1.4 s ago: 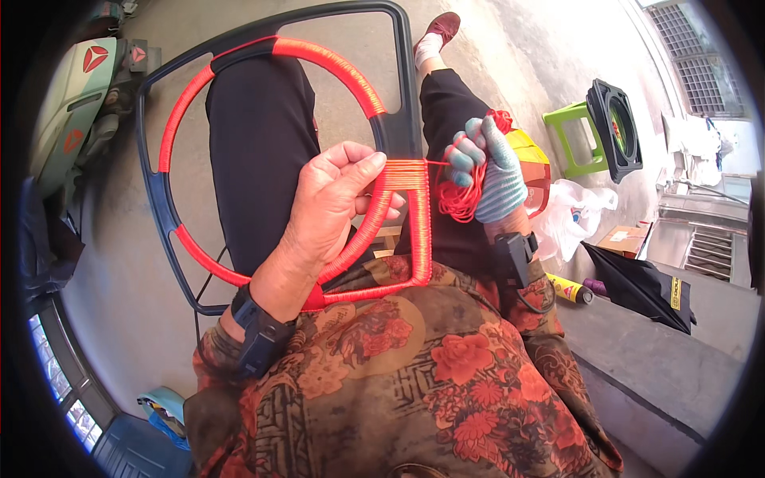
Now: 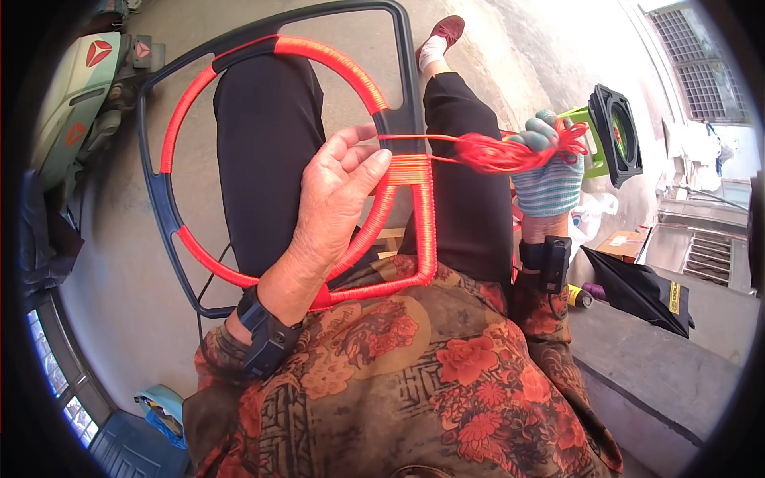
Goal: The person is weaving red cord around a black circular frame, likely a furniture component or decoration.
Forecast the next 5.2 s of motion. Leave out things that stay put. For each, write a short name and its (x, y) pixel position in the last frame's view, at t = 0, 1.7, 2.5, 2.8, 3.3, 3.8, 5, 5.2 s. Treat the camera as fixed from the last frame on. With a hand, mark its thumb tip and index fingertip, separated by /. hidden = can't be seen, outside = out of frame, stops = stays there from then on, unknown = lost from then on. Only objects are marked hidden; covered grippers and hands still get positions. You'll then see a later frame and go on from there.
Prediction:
bundle of red cord: (516, 151) (446, 201) (408, 134) (522, 145) (465, 178) (461, 179) (443, 188) (462, 185)
left hand: (385, 151)/(383, 135) (374, 151)/(382, 150) (366, 149)/(351, 125) (382, 148)/(389, 158) (371, 134)/(380, 141) (381, 150)/(381, 158) (343, 183)/(353, 168) (249, 294)/(260, 301)
right hand: (586, 134)/(556, 118) (460, 196)/(453, 179) (417, 145)/(425, 109) (532, 132)/(532, 128) (454, 136)/(448, 150) (446, 124)/(445, 142) (415, 148)/(415, 165) (439, 142)/(438, 154)

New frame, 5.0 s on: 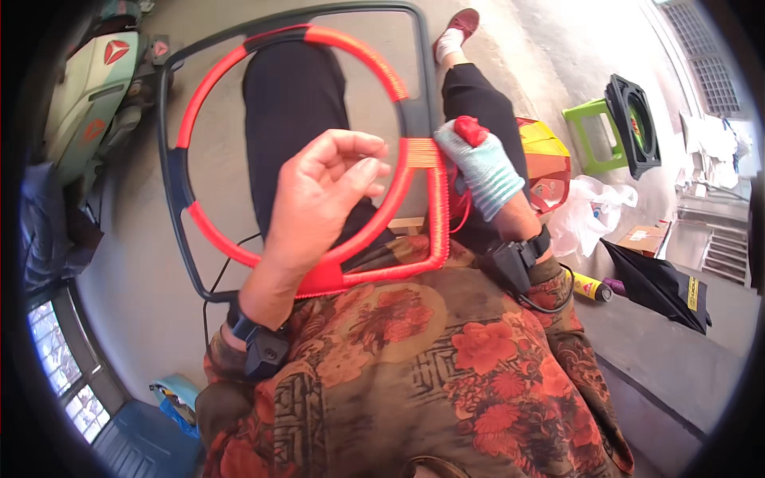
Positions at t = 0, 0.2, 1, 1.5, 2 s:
black frame with ring wrapped in red cord: (301, 149) (315, 144) (352, 129) (358, 127) (376, 121)
bundle of red cord: (463, 170) (481, 167) (513, 158) (495, 168) (514, 161)
left hand: (364, 158)/(373, 145) (267, 266)/(278, 273) (301, 325)/(300, 332) (306, 337)/(303, 337) (317, 351)/(323, 342)
right hand: (435, 130)/(435, 147) (457, 124)/(458, 137) (494, 121)/(495, 131) (481, 121)/(478, 121) (496, 123)/(492, 122)

